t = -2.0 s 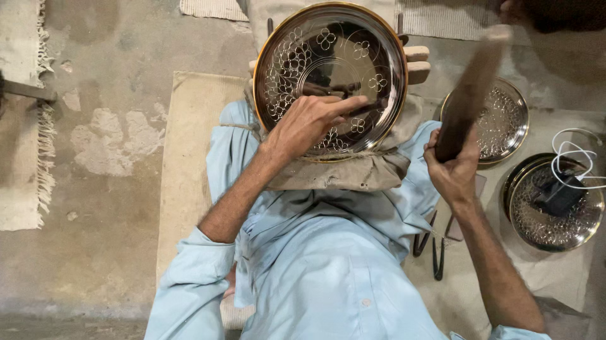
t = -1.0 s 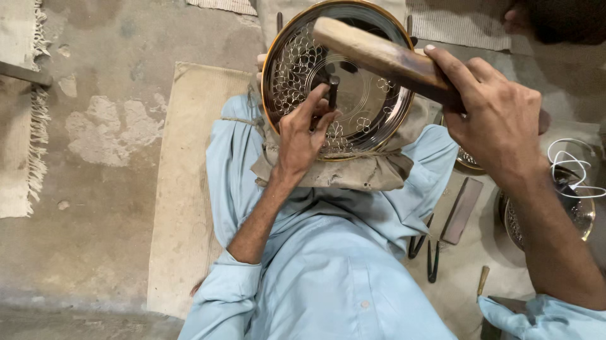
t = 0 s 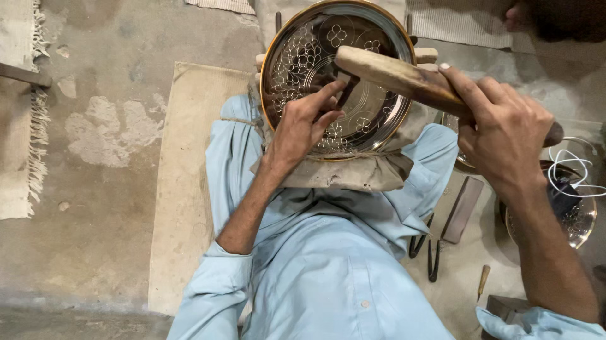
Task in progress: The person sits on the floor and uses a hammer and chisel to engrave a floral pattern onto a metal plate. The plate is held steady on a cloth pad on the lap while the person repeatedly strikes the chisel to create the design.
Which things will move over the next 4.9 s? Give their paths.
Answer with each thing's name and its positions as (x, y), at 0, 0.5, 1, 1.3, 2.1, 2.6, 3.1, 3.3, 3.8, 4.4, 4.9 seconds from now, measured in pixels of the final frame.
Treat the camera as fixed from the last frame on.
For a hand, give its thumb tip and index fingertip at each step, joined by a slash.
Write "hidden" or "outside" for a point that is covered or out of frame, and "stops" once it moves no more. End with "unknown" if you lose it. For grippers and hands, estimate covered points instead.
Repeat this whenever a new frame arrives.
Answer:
wooden mallet stick: (440, 92) (444, 95) (446, 94) (442, 106) (444, 103) (423, 67) (435, 86) (446, 64) (459, 89) (474, 107) (491, 114)
small metal chisel: (347, 93) (352, 98) (362, 100) (366, 103) (341, 95) (334, 99) (343, 95) (353, 93) (368, 105) (363, 83) (376, 107)
left hand: (341, 116)/(343, 81) (341, 114)/(350, 81) (351, 117)/(363, 84) (353, 119)/(371, 88) (341, 110)/(340, 80) (343, 113)/(330, 85) (346, 109)/(342, 79) (350, 116)/(348, 83) (357, 123)/(374, 93) (356, 111)/(361, 75) (361, 124)/(384, 96)
right hand: (468, 106)/(452, 71) (470, 107)/(461, 74) (446, 132)/(470, 90) (459, 137)/(468, 100) (464, 126)/(459, 80) (463, 92)/(442, 41) (455, 97)/(437, 65) (459, 102)/(463, 55) (451, 130)/(466, 106) (445, 172)/(490, 124) (432, 161)/(448, 163)

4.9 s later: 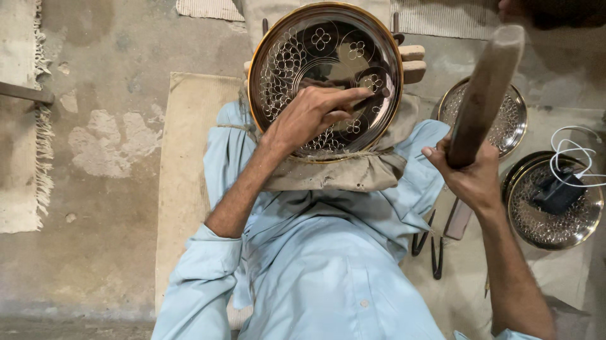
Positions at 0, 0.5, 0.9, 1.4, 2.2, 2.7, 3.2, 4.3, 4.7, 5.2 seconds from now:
wooden mallet stick: (481, 102) (456, 75) (409, 78) (400, 80) (462, 80) (470, 135) (421, 154) (401, 72) (377, 75) (415, 79)
small metal chisel: (364, 102) (359, 99) (340, 93) (339, 97) (362, 104) (382, 121) (379, 137) (332, 101) (321, 107) (347, 97)
left hand: (350, 120)/(370, 90) (348, 115)/(364, 83) (340, 111)/(338, 82) (344, 115)/(337, 85) (354, 119)/(367, 88) (361, 128)/(390, 109) (353, 123)/(386, 125) (331, 117)/(324, 89) (332, 119)/(318, 97) (344, 119)/(343, 86)
right hand: (425, 153)/(441, 154) (439, 133)/(460, 118) (446, 109)/(453, 82) (453, 111)/(446, 85) (441, 135)/(457, 116) (425, 157)/(440, 151) (414, 168)/(429, 159) (451, 100)/(428, 54) (419, 100)/(399, 56) (455, 111)/(448, 68)

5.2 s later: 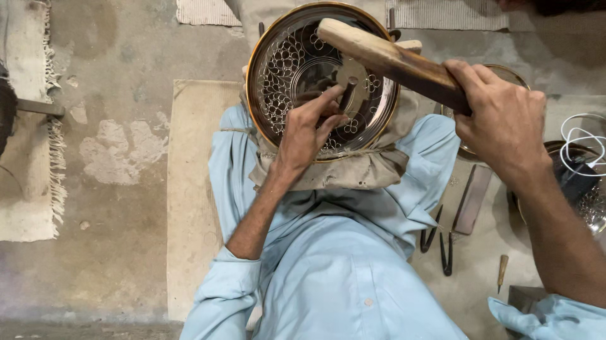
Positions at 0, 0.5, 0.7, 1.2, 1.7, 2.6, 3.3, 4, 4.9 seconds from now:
wooden mallet stick: (417, 74) (419, 87) (414, 90) (409, 96) (415, 109) (424, 119) (436, 62) (388, 49) (433, 82)
small metal chisel: (347, 96) (353, 102) (351, 101) (357, 107) (368, 113) (365, 117) (338, 107) (323, 106) (346, 99)
left hand: (345, 119)/(341, 86) (348, 119)/(351, 87) (345, 119)/(349, 86) (347, 125)/(357, 91) (349, 129)/(372, 100) (348, 129)/(371, 103) (336, 125)/(336, 94) (328, 125)/(317, 99) (344, 122)/(341, 90)
right hand: (460, 106)/(450, 61) (458, 112)/(455, 79) (456, 120)/(449, 85) (452, 126)/(447, 97) (447, 150)/(450, 124) (436, 152)/(442, 128) (428, 115)/(454, 72) (428, 92)/(408, 33) (455, 107)/(440, 65)

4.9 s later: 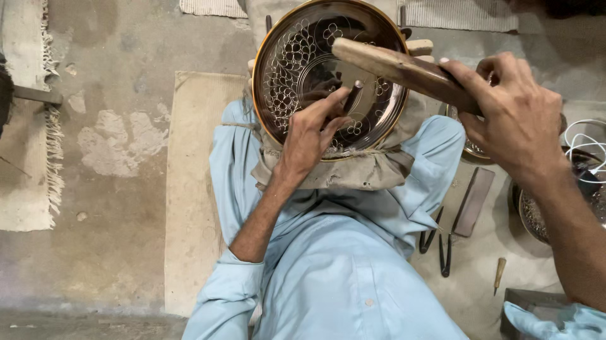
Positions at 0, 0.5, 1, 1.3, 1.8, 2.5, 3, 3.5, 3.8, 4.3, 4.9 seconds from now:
wooden mallet stick: (440, 83) (438, 82) (433, 77) (439, 67) (437, 71) (431, 113) (433, 111) (434, 69) (433, 84) (433, 80) (454, 87)
small metal chisel: (351, 98) (357, 101) (354, 101) (356, 101) (357, 103) (364, 115) (363, 115) (340, 103) (328, 109) (323, 110) (339, 103)
left hand: (348, 121)/(347, 88) (349, 120)/(354, 88) (347, 120)/(353, 88) (345, 120)/(351, 89) (347, 122)/(351, 90) (348, 132)/(367, 100) (344, 133)/(367, 102) (341, 127)/(335, 93) (335, 128)/(323, 100) (334, 128)/(315, 99) (341, 125)/(334, 94)
right hand: (462, 110)/(449, 66) (474, 103)/(464, 60) (470, 100)/(462, 61) (466, 108)/(469, 66) (461, 104)/(465, 65) (455, 136)/(463, 113) (452, 135)/(464, 110) (457, 114)/(455, 55) (452, 99)/(421, 65) (449, 88)/(419, 56) (475, 98)/(447, 63)

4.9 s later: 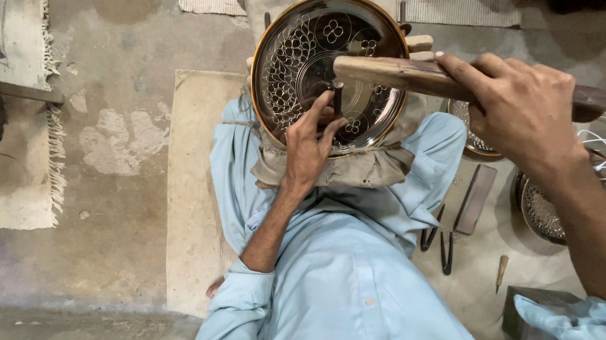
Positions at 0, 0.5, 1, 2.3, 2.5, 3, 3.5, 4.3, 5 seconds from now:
wooden mallet stick: (454, 83) (434, 56) (443, 62) (472, 75) (473, 101) (447, 131) (463, 109) (431, 76) (446, 74)
small metal chisel: (337, 100) (340, 101) (342, 101) (359, 108) (366, 113) (359, 108) (350, 107) (327, 110) (330, 108)
left hand: (340, 122)/(333, 91) (343, 123)/(334, 92) (343, 123)/(337, 93) (350, 126)/(361, 93) (351, 132)/(370, 99) (348, 124)/(360, 93) (346, 128)/(347, 92) (335, 127)/(320, 98) (337, 125)/(325, 97)
right hand: (475, 95)/(447, 59) (476, 92)/(464, 30) (481, 100)/(467, 39) (459, 127)/(481, 88) (461, 139)/(483, 105) (457, 163)/(468, 125) (483, 129)/(467, 88) (449, 93)/(429, 48) (473, 86)/(438, 45)

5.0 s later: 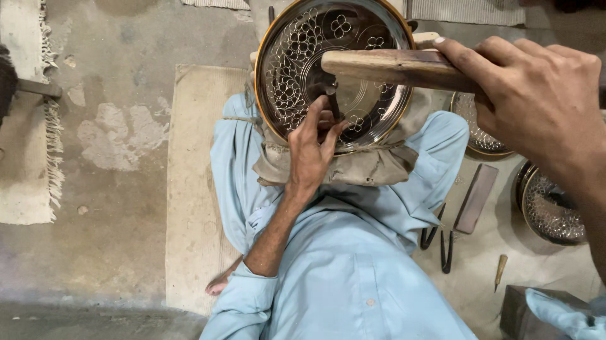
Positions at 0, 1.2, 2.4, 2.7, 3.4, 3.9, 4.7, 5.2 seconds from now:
wooden mallet stick: (454, 74) (435, 69) (450, 83) (470, 80) (496, 84) (474, 185) (436, 102) (402, 61)
small metal chisel: (333, 106) (337, 105) (350, 107) (362, 108) (368, 111) (387, 140) (321, 109) (312, 114)
left hand: (340, 123)/(329, 95) (346, 125)/(329, 95) (348, 128)/(347, 98) (355, 129)/(358, 94) (357, 133)/(364, 98) (363, 152)/(394, 127) (328, 129)/(315, 97) (324, 130)/(304, 102)
right hand: (482, 86)/(448, 43) (468, 91)/(434, 42) (485, 114)/(468, 63) (488, 126)/(502, 75) (477, 137)/(511, 88) (452, 181)/(464, 166) (456, 134)/(455, 87) (446, 81)/(405, 40)

